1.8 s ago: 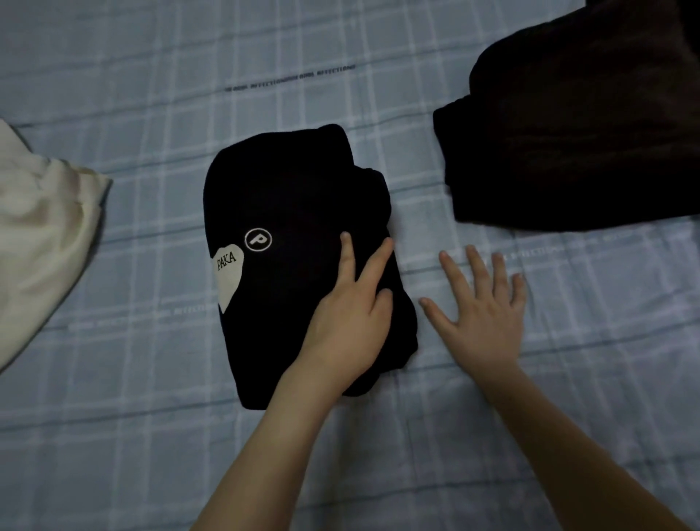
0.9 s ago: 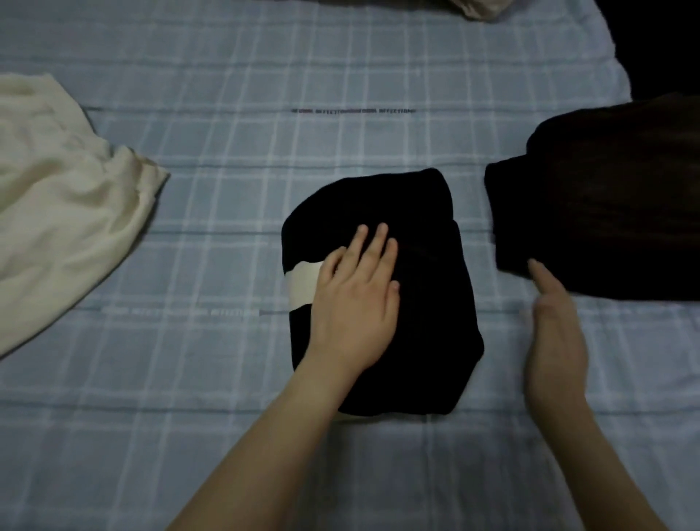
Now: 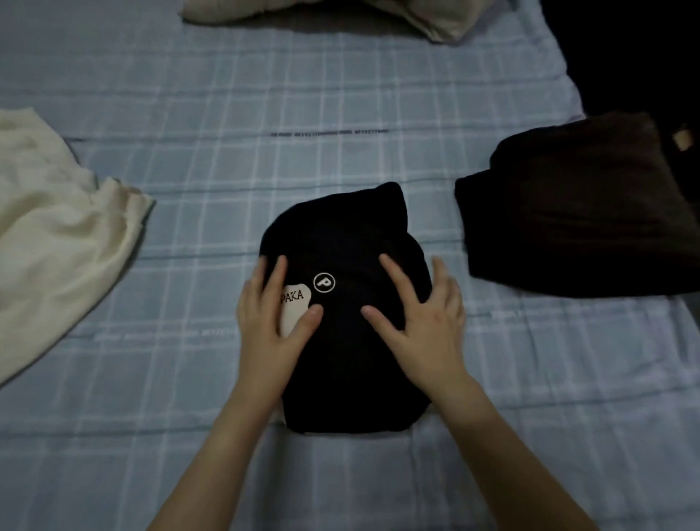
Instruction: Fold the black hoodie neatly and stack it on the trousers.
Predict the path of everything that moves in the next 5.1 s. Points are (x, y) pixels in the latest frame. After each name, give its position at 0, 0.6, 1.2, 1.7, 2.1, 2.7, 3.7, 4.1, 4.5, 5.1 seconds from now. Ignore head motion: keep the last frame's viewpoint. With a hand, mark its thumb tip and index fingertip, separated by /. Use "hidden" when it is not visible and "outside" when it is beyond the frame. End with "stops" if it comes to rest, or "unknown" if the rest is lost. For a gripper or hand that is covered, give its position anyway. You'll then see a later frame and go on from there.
black hoodie with white logo: (345, 312) (350, 331) (432, 409) (444, 434) (507, 412) (565, 388) (508, 383) (520, 374) (515, 380) (518, 337)
left hand: (316, 306)/(281, 254) (307, 357)/(274, 308) unknown
right hand: (368, 304)/(391, 255) (381, 348)/(401, 297) unknown

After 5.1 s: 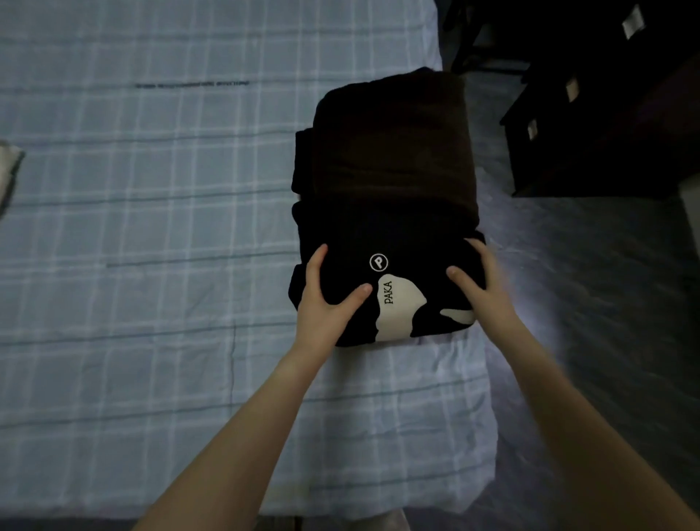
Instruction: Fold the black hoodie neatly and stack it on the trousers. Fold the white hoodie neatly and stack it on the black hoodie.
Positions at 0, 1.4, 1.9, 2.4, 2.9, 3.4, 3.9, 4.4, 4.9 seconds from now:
black hoodie with white logo: (388, 276) (377, 269) (397, 256) stops
left hand: (370, 285)/(329, 242) (349, 276)/(341, 231) outside unknown
right hand: (448, 267)/(461, 238) (439, 276)/(434, 227) outside unknown

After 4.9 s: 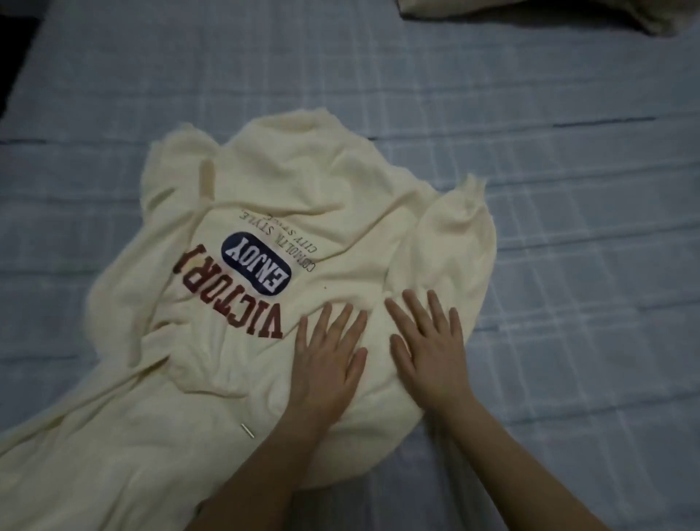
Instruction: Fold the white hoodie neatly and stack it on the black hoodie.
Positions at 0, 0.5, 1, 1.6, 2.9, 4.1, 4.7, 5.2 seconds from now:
white hoodie with VICTORY print: (273, 279) (273, 279) (281, 279) (304, 317) (316, 335) (284, 351) (255, 380) (258, 382)
left hand: (362, 346)/(361, 312) (355, 349)/(355, 312) (358, 347)/(356, 316) (453, 491)/(465, 444) outside (36, 463)/(62, 440) outside/(29, 509) outside
right hand: (395, 334)/(391, 298) (437, 285)/(452, 254) (487, 309)/(490, 290) outside/(608, 530) outside outside/(173, 496) outside outside

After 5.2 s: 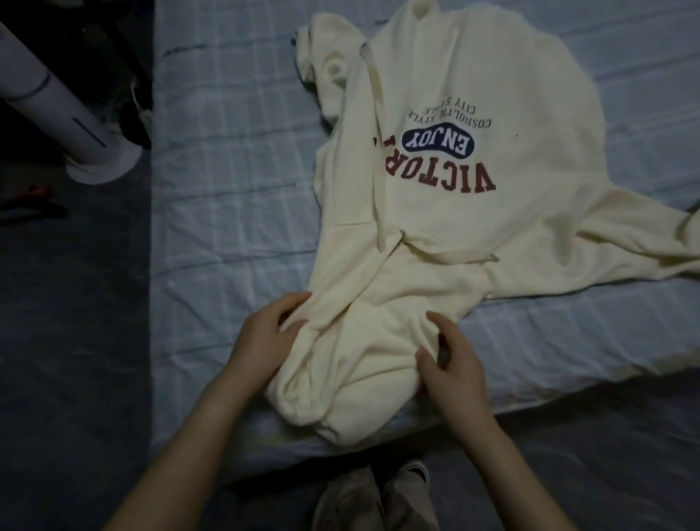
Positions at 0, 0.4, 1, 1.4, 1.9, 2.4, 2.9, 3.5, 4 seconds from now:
white hoodie with VICTORY print: (448, 175) (445, 171) (431, 165) (438, 168) (438, 159) (411, 155) (375, 115) (360, 121) (360, 121)
left hand: (304, 321)/(311, 296) (324, 273)/(331, 245) (348, 214)/(350, 184) (316, 148)/(322, 132) (329, 125)/(325, 98) (234, 153)/(218, 119) (215, 96)/(207, 71) (207, 122)/(190, 99) (193, 103)/(171, 86)
right hand: (419, 353)/(427, 315) (425, 322)/(454, 285) (391, 183)/(398, 150) (380, 189)/(383, 167) (379, 187)/(383, 164) (298, 132)/(287, 103) (230, 70)/(253, 62) (268, 107)/(242, 84) (254, 78)/(251, 62)

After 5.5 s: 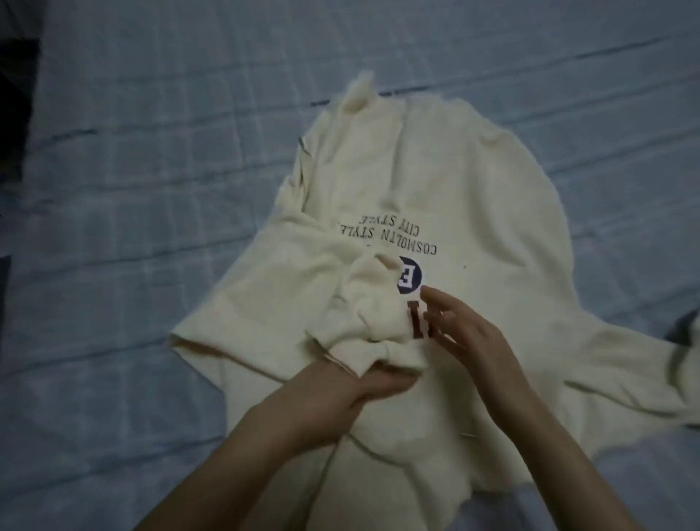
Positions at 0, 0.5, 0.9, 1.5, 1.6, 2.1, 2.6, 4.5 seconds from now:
white hoodie with VICTORY print: (410, 307) (402, 306) (400, 308) (410, 301) (414, 299) (413, 300) (420, 304) (450, 288)
left hand: (378, 379)/(423, 365) (274, 324)/(280, 288) (284, 322)/(285, 286) (422, 366)/(426, 331) (432, 366)/(436, 331) (429, 343)/(438, 305) (419, 338)/(432, 305) (477, 340)/(457, 307)
right hand: (442, 310)/(420, 290) (394, 317)/(387, 282) (336, 342)/(327, 300) (531, 353)/(563, 299) (579, 356)/(608, 307) (579, 374)/(625, 342) (570, 373)/(582, 333) outside

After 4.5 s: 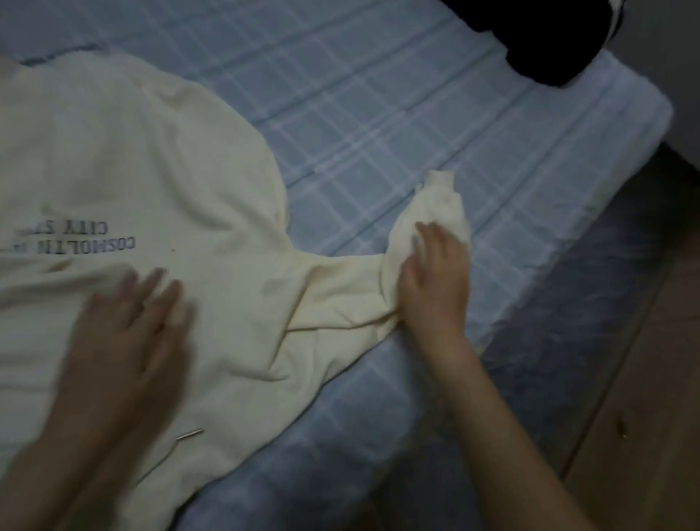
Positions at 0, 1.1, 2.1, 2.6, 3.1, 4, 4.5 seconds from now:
white hoodie with VICTORY print: (120, 285) (287, 280) (94, 319) (85, 328) (42, 329) (106, 313) (61, 317)
left hand: (182, 326)/(180, 293) (435, 279)/(437, 253) (50, 336)/(36, 284) (54, 369)/(44, 322) (21, 351)/(33, 294) (216, 319)/(203, 273) (43, 336)/(46, 297)
right hand: (405, 267)/(414, 237) (505, 248)/(526, 230) (311, 294)/(317, 288) (92, 338)/(93, 340) (123, 326)/(115, 321) (302, 303)/(300, 269) (131, 350)/(131, 286)

